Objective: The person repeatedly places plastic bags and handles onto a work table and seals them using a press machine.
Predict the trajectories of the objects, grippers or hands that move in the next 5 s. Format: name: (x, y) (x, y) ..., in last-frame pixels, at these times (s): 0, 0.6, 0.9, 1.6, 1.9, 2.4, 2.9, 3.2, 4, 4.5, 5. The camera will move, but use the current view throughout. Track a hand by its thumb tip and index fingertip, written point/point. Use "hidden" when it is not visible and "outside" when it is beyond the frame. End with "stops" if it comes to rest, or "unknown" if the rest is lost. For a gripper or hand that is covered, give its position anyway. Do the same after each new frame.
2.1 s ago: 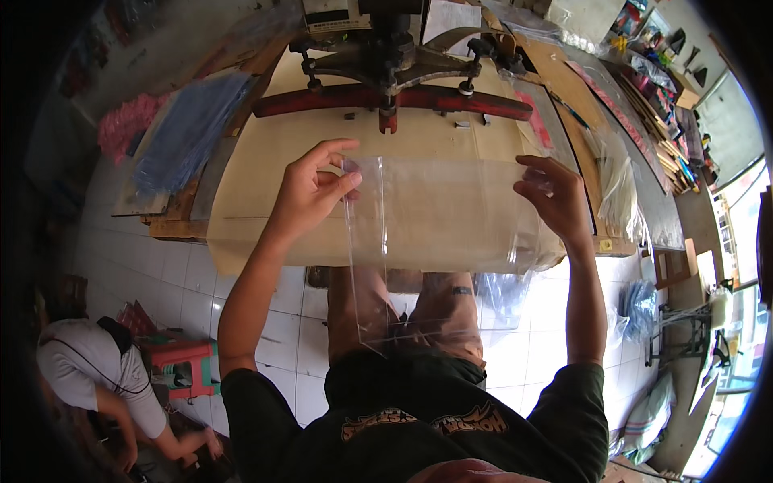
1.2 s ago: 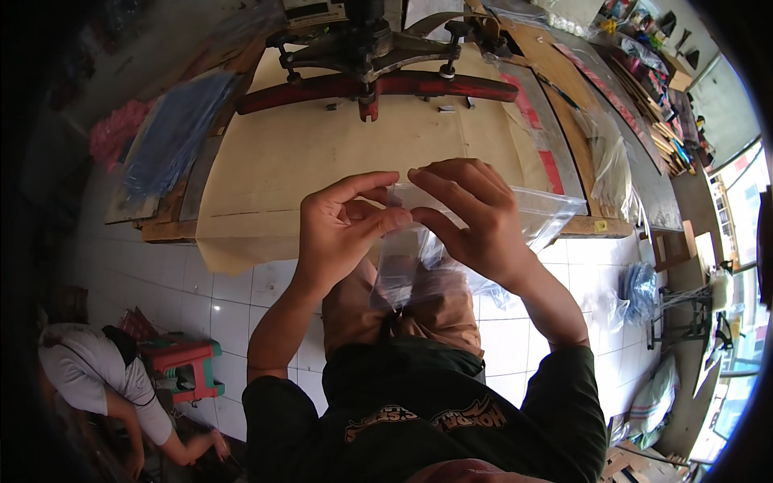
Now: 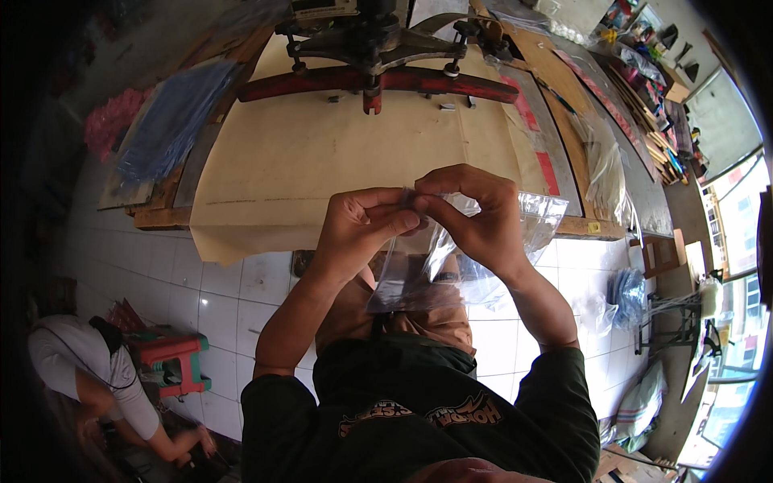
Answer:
clear plastic bag: (457, 251) (452, 252) (454, 258) (453, 258) (419, 244) (409, 230) (418, 229) (418, 227) (418, 245) stops
left hand: (413, 218)/(417, 195) (404, 213)/(404, 198) (402, 221)/(406, 209) (390, 212)/(391, 200) (328, 210)/(330, 197) (291, 196)/(292, 188) (292, 199)/(298, 193) (288, 222)/(292, 213) (292, 239)/(294, 229) (283, 236)/(286, 224) (286, 230)/(292, 221)
right hand: (425, 203)/(423, 189) (417, 214)/(422, 183) (425, 221)/(427, 203) (418, 219)/(416, 205) (448, 232)/(453, 183) (494, 199)/(492, 180) (502, 193)/(529, 171) (501, 203)/(534, 171) (520, 218)/(528, 200) (521, 214)/(528, 205) (518, 213)/(514, 201)

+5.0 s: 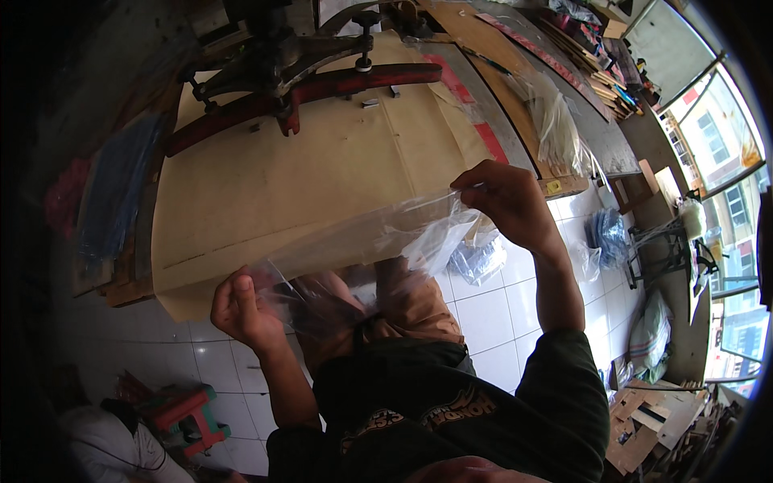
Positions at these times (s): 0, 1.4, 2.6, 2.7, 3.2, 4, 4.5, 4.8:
clear plastic bag: (368, 260) (360, 228) (350, 228) (351, 227) (350, 227) (347, 222) stops
left hand: (238, 277)/(242, 265) (252, 195)/(250, 181) (274, 199)/(279, 191) (274, 204)/(281, 193) (273, 207)/(283, 193) (267, 212)/(279, 192) (263, 210)/(274, 190) (273, 214)/(279, 180)
right hand: (465, 197)/(457, 185) (461, 166)/(448, 154) (426, 168)/(419, 162) (425, 172)/(419, 165) (435, 180)/(424, 165) (434, 183)/(429, 168) (438, 183)/(425, 161) (427, 188)/(412, 157)

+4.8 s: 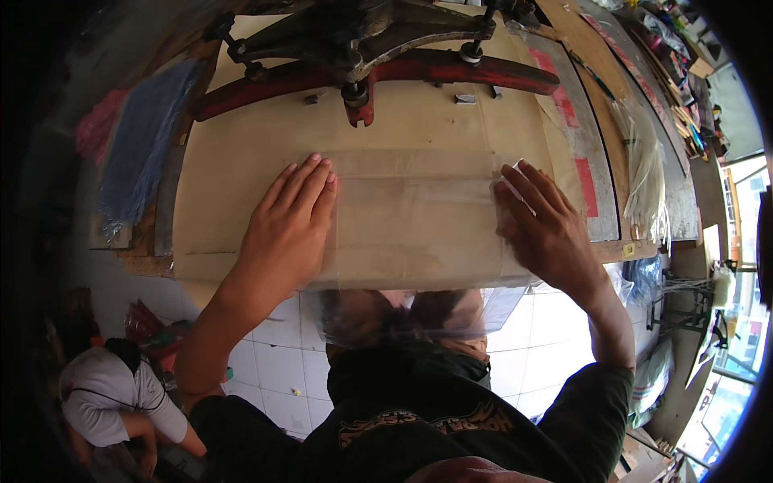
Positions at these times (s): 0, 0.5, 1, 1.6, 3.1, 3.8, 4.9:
clear plastic bag: (411, 244) (415, 237) (420, 248) (415, 243) (414, 284) (414, 313) (396, 108)
left hand: (323, 215)/(336, 174) (370, 263)/(357, 181) (337, 220)/(336, 171) (324, 181)/(325, 160) (335, 358)/(309, 330) (313, 361)/(292, 368) (293, 124)/(299, 116)
right hand: (510, 224)/(504, 186) (497, 263)/(491, 193) (515, 213)/(503, 182) (502, 177)/(500, 156) (526, 339)/(537, 308) (544, 335)/(548, 320) (504, 121)/(496, 112)

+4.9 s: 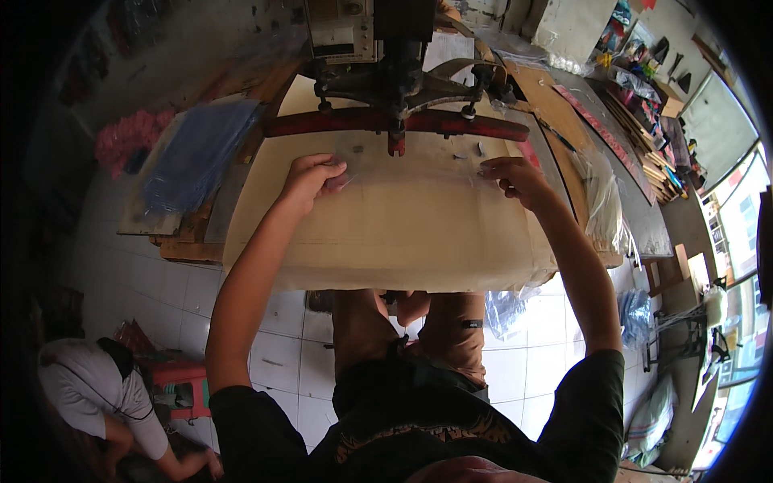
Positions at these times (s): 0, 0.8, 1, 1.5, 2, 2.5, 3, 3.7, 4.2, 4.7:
clear plastic bag: (413, 163) (411, 135) (407, 135) (412, 138) (413, 144) (410, 150) (411, 151) (410, 156) (406, 156) (403, 158)
left hand: (342, 166)/(344, 162) (343, 137)/(344, 139) (345, 139)/(344, 138) (360, 168)/(348, 142) (359, 170)/(346, 144) (353, 172)/(347, 143) (352, 172)/(346, 147) stops
right hand: (487, 173)/(482, 168) (477, 144)/(477, 136) (476, 142)/(477, 131) (475, 142)/(475, 127) (474, 170)/(473, 149) (465, 170)/(471, 150) (464, 174)/(472, 153) stops

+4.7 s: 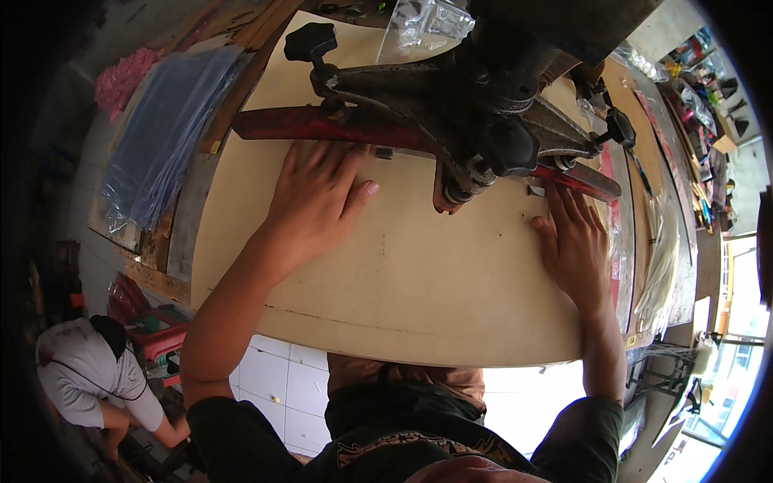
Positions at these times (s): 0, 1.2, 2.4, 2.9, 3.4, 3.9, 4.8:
clear plastic bag: (447, 150) (472, 153) stops
clear plastic handle strip: hidden hidden (715, 245) (545, 330) (504, 337) (483, 296) (455, 219)
left hand: (366, 186)/(361, 145) (364, 183)/(351, 145) (482, 391)/(510, 352) (519, 337)/(535, 322) (451, 362)/(457, 341) (361, 281)/(369, 246) (416, 185)/(405, 173)
right hand: (537, 218)/(553, 180) (652, 213)/(649, 209) (740, 221)/(731, 211) (608, 312)/(596, 286) (580, 316)/(568, 300) (584, 291)/(580, 272) (514, 193)/(514, 187)

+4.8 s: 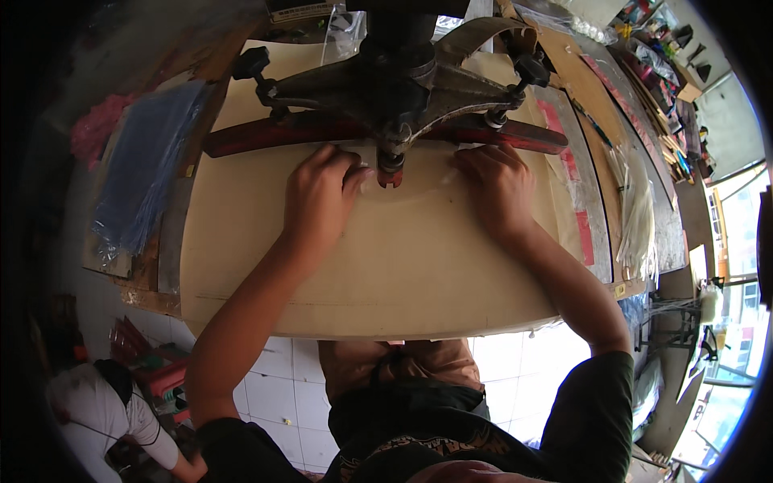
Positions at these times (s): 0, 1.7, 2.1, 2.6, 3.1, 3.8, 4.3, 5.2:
left hand: (366, 173)/(355, 164) (361, 178)/(360, 173) (359, 185)/(361, 172) (359, 188)/(362, 171) (356, 196)/(362, 171) (353, 199)/(362, 174) (354, 198)/(362, 169) (359, 196)/(363, 175)
right hand: (460, 163)/(460, 159) (443, 183)/(447, 168) (439, 193)/(453, 166) (442, 197)/(459, 167) (442, 194)/(459, 165) (433, 202)/(460, 161) (432, 203)/(460, 161) (441, 198)/(462, 162)

